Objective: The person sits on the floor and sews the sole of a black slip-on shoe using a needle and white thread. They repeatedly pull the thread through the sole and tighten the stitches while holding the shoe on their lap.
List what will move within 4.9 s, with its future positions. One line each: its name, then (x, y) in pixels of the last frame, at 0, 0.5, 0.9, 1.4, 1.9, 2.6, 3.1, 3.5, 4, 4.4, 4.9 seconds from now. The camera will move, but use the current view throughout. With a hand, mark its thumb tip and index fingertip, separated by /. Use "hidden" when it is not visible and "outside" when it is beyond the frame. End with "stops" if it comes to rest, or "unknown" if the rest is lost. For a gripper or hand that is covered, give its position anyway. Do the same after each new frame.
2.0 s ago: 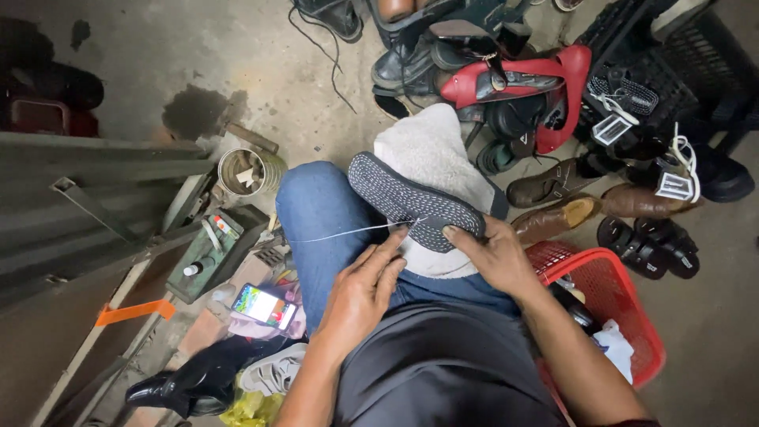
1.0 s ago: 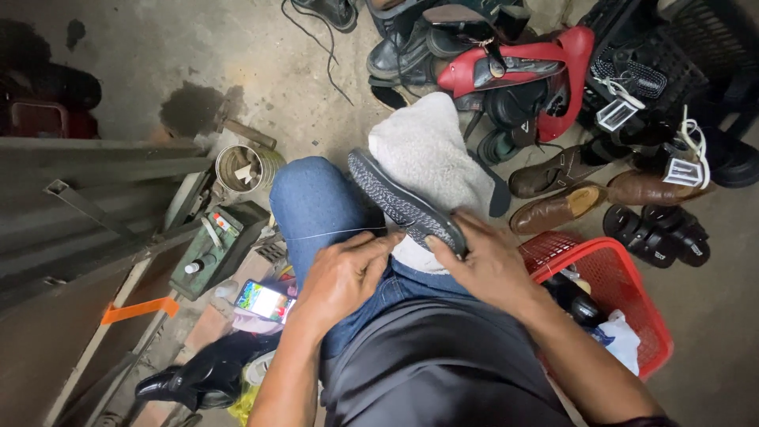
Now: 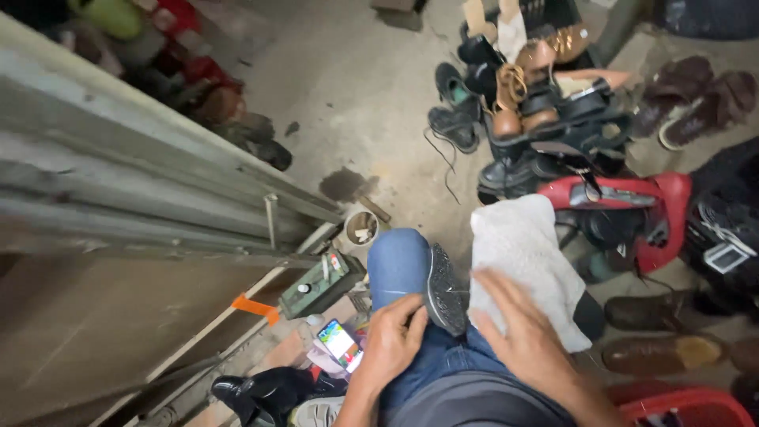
black slip-on shoe: (445, 291) (432, 296) (453, 299) (439, 289) (443, 289) (454, 278) (457, 289) (455, 277) (462, 288) (474, 286) (476, 285)
sewing awl needle: hidden hidden hidden hidden hidden (426, 308) (423, 312) (409, 314) (430, 301) (450, 293) (418, 305)
white thread: hidden hidden hidden hidden hidden hidden (447, 290) (429, 285) (444, 291) (447, 284) (451, 296)
left hand: (422, 315)/(429, 305) (413, 313)/(415, 305) (436, 328)/(441, 321) (420, 322)/(426, 314) (434, 305)/(436, 302) (439, 310)/(435, 313) (441, 313)/(412, 329) (423, 316)/(403, 336) (440, 301)/(440, 318) (445, 300)/(439, 309) (413, 317)/(418, 308)
right hand: (482, 318)/(479, 279) (492, 329)/(475, 330) (474, 324)/(467, 307) (458, 326)/(447, 300) (474, 312)/(459, 288) (471, 303)/(460, 267) (473, 298)/(462, 271) (467, 292)/(467, 304) (461, 301)/(472, 283) (486, 301)/(490, 290) (484, 305)/(497, 304)

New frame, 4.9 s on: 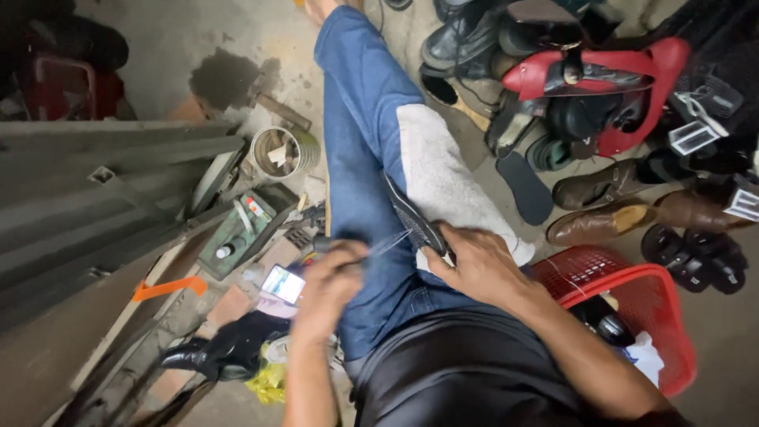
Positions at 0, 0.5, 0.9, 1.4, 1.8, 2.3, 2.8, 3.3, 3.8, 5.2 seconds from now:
black slip-on shoe: (416, 221) (395, 226) (395, 226) (404, 224) (410, 219) (423, 214) (413, 213) (412, 218) (389, 224) (390, 231)
sewing awl needle: (353, 262) (370, 255) (382, 249) (399, 254) (406, 247) (407, 243) (415, 246) (407, 250) hidden (312, 292)
white thread: (390, 242) (339, 238) (392, 230) (354, 245) (351, 245) (376, 237) (373, 235) (360, 235) (355, 239) (353, 264)
left hand: (351, 278)/(355, 265) (207, 288)/(204, 282) (384, 258)/(386, 250) (400, 263)/(408, 249) (403, 262)/(413, 244) (400, 271)/(409, 247) (418, 263)/(431, 244) (400, 268)/(419, 251) (376, 264)/(391, 255) (340, 291)/(313, 308)
right hand: (429, 252)/(443, 246) (498, 199)/(510, 181) (431, 223)/(433, 226) (430, 259)/(428, 222) (439, 249)/(466, 261) (467, 234)/(469, 243) (456, 236)/(457, 237) (441, 246)/(451, 243) (408, 264)/(415, 248) (421, 261)/(429, 261)

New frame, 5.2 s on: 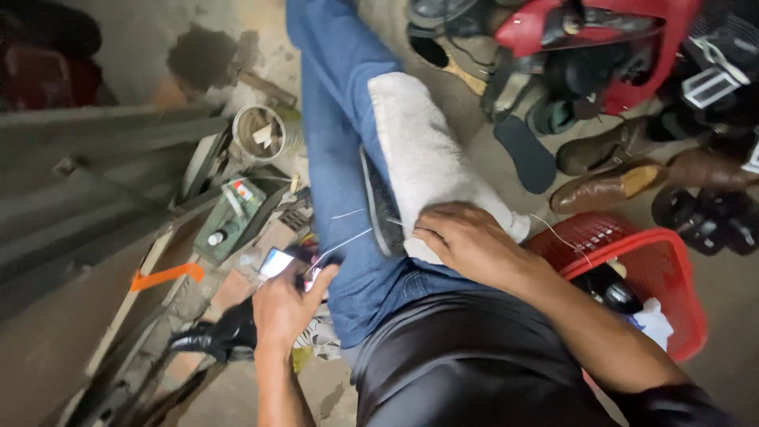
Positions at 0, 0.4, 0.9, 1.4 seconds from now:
black slip-on shoe: (381, 204) (370, 206) (389, 195) (395, 194)
sewing awl needle: (308, 272) (333, 247) (387, 251) (383, 226)
white thread: (346, 241) (352, 223) (383, 225) (396, 216)
left hand: (336, 269)/(311, 287) (345, 245)/(347, 257) (399, 258)/(397, 280) (389, 227)/(388, 217)
right hand: (415, 234)/(424, 232) (409, 255)/(407, 247) (401, 223)/(424, 227) (418, 227)/(430, 214)

